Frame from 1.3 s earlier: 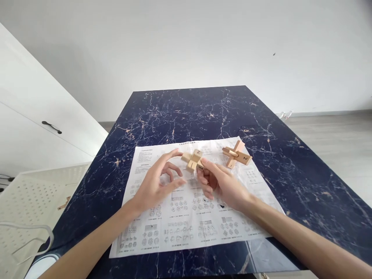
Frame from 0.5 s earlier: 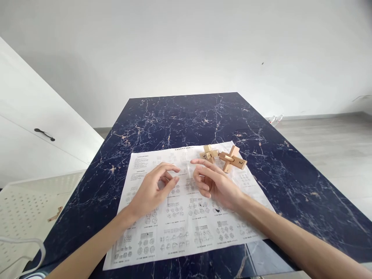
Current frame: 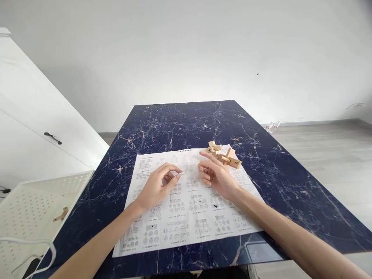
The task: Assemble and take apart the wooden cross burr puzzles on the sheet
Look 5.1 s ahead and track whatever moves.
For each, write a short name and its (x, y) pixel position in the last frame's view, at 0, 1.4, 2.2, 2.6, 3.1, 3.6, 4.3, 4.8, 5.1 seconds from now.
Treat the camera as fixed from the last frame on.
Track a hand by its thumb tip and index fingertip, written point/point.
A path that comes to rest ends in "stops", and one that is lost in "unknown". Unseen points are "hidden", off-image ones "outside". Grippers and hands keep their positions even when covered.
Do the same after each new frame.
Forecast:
left hand: (182, 175)/(183, 175) (132, 218)/(127, 193) (132, 217)/(127, 195) (130, 221)/(129, 196) (123, 235)/(125, 201) (122, 238)/(127, 203) (127, 235)/(134, 207) (127, 237)/(135, 210) (127, 226)/(128, 202)
right hand: (200, 161)/(200, 153) (235, 225)/(227, 218) (237, 224)/(228, 220) (237, 227)/(227, 217) (235, 235)/(226, 219) (232, 230)/(226, 217) (233, 233)/(227, 219) (235, 237)/(227, 220) (234, 237)/(227, 220)

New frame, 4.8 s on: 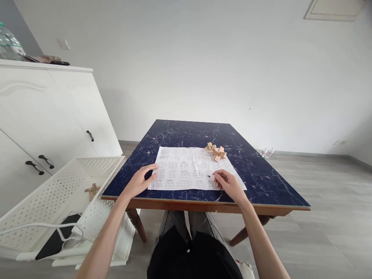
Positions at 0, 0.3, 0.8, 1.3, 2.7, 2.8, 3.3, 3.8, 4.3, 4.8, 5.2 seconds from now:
left hand: (159, 173)/(160, 168) (156, 172)/(155, 165) stops

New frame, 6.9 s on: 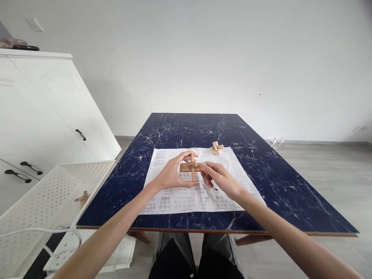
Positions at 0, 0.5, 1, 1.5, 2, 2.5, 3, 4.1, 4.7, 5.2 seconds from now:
flat notched wooden slat marked 3: (192, 167) (190, 156) (192, 155) (194, 149) (187, 147) (192, 153) (193, 160) (192, 157) (191, 162) (185, 158)
flat notched wooden slat marked 2: (187, 167) (196, 152) (197, 149) (199, 156) (203, 141) (199, 148) (196, 145) stops
flat wooden slat with long slot: (192, 160) (190, 146) (192, 145) (193, 140) (188, 137) (191, 144) (194, 148) (201, 146) (199, 142) (201, 146)
left hand: (200, 184)/(199, 156) (193, 179)/(194, 150) (197, 179)/(198, 153) (199, 179)/(197, 150) (190, 163)/(186, 146) (196, 174)/(192, 148) (197, 186)/(192, 151) (192, 167)/(205, 159) (197, 174)/(206, 168) (186, 160)/(182, 169)
right hand: (199, 164)/(205, 178) (198, 161)/(203, 169) (200, 163)/(206, 170) (193, 171)/(195, 171) (203, 156)/(203, 158) (202, 159)/(201, 154) (201, 162)/(200, 163) (203, 159)/(200, 159) (208, 152)/(207, 155) (208, 155)/(207, 157)

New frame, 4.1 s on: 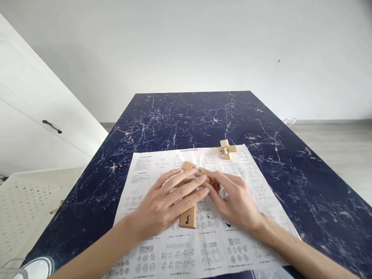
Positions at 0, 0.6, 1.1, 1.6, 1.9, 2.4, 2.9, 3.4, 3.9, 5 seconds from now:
flat notched wooden slat marked 3: (188, 215) (186, 219) (176, 188) (175, 190) (177, 196) (165, 185) (145, 169) (133, 163) stops
flat notched wooden slat marked 2: (192, 168) (192, 168) (192, 168) (195, 176) (184, 187) (169, 179) (147, 164) (141, 157) stops
flat wooden slat with long slot: (206, 178) (202, 166) (204, 163) (200, 166) (193, 181) (174, 172) (149, 158) (146, 150) stops
pale notched wooden bar marked 3: (226, 150) (226, 150) (226, 150) (226, 150) (226, 150) (226, 150) (226, 150) (226, 149) (223, 147) (192, 184)
left hand: (189, 201)/(213, 191) (198, 215)/(213, 206) (179, 178)/(174, 192) (179, 178)/(176, 164) (192, 194)/(188, 168) (180, 176)/(175, 164) (156, 160)/(148, 149) (184, 192)/(179, 160) (181, 189)/(178, 159) (183, 180)/(197, 187)
right hand: (206, 182)/(201, 180) (215, 168)/(214, 170) (214, 167)/(211, 166) (211, 171)/(207, 171) (203, 180)/(196, 175) (200, 186)/(193, 182) (210, 177)/(202, 177) (230, 155)/(229, 146) (231, 152)/(228, 148) (206, 186)/(196, 181)

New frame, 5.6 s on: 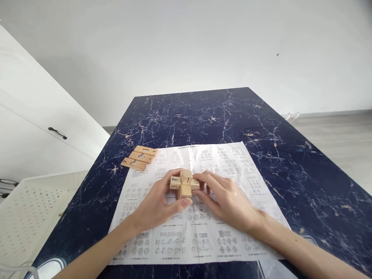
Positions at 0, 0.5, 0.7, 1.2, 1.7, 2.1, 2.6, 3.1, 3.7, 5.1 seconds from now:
pale notched wooden bar marked 3: (185, 184) (186, 196) (187, 203) (188, 213) (192, 225) (199, 214) (199, 170) (188, 186) (182, 199) (174, 184)
pale notched wooden bar: hidden (187, 202) (186, 209) (186, 218) (189, 229) (176, 209) (171, 175) (166, 171) (166, 171) (184, 174)
pale notched wooden bar: hidden hidden hidden hidden hidden hidden hidden (188, 193) (168, 173) (176, 179)
left hand: (194, 200)/(191, 175) (194, 224)/(191, 188) (195, 233)/(195, 193) (194, 245)/(200, 193) (195, 255)/(207, 205) (185, 249)/(191, 186) (182, 185)/(172, 163) (198, 216)/(188, 170) (172, 174)/(175, 166) (188, 193)/(190, 174)
right hand: (197, 189)/(192, 182) (193, 200)/(201, 211) (192, 205)/(200, 216) (192, 211)/(188, 223) (194, 222)/(201, 235) (197, 214)/(203, 225) (202, 176)/(204, 187) (198, 192)/(193, 190) (194, 203)/(190, 200) (198, 191)/(190, 188)

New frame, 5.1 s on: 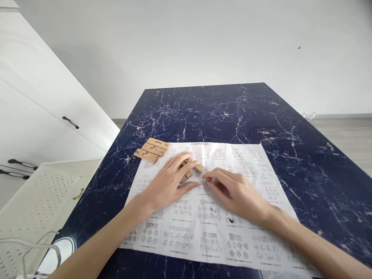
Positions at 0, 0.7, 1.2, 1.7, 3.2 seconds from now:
pale notched wooden bar marked 3: (187, 175) (171, 195) (135, 188) (135, 182) (128, 185)
pale notched wooden bar: (197, 167) (183, 188) (141, 178) (140, 172) (132, 176)
pale notched wooden bar: (189, 170) (175, 188) (138, 183) (137, 177) (129, 181)
left hand: (200, 185)/(203, 166) (191, 198)/(182, 189) (149, 180)/(143, 169) (150, 183)/(131, 163) (134, 206)/(117, 183)
right hand: (211, 184)/(203, 180) (211, 184)/(203, 182) (211, 185)/(204, 183) (211, 189)/(203, 187) (283, 236)/(267, 218)

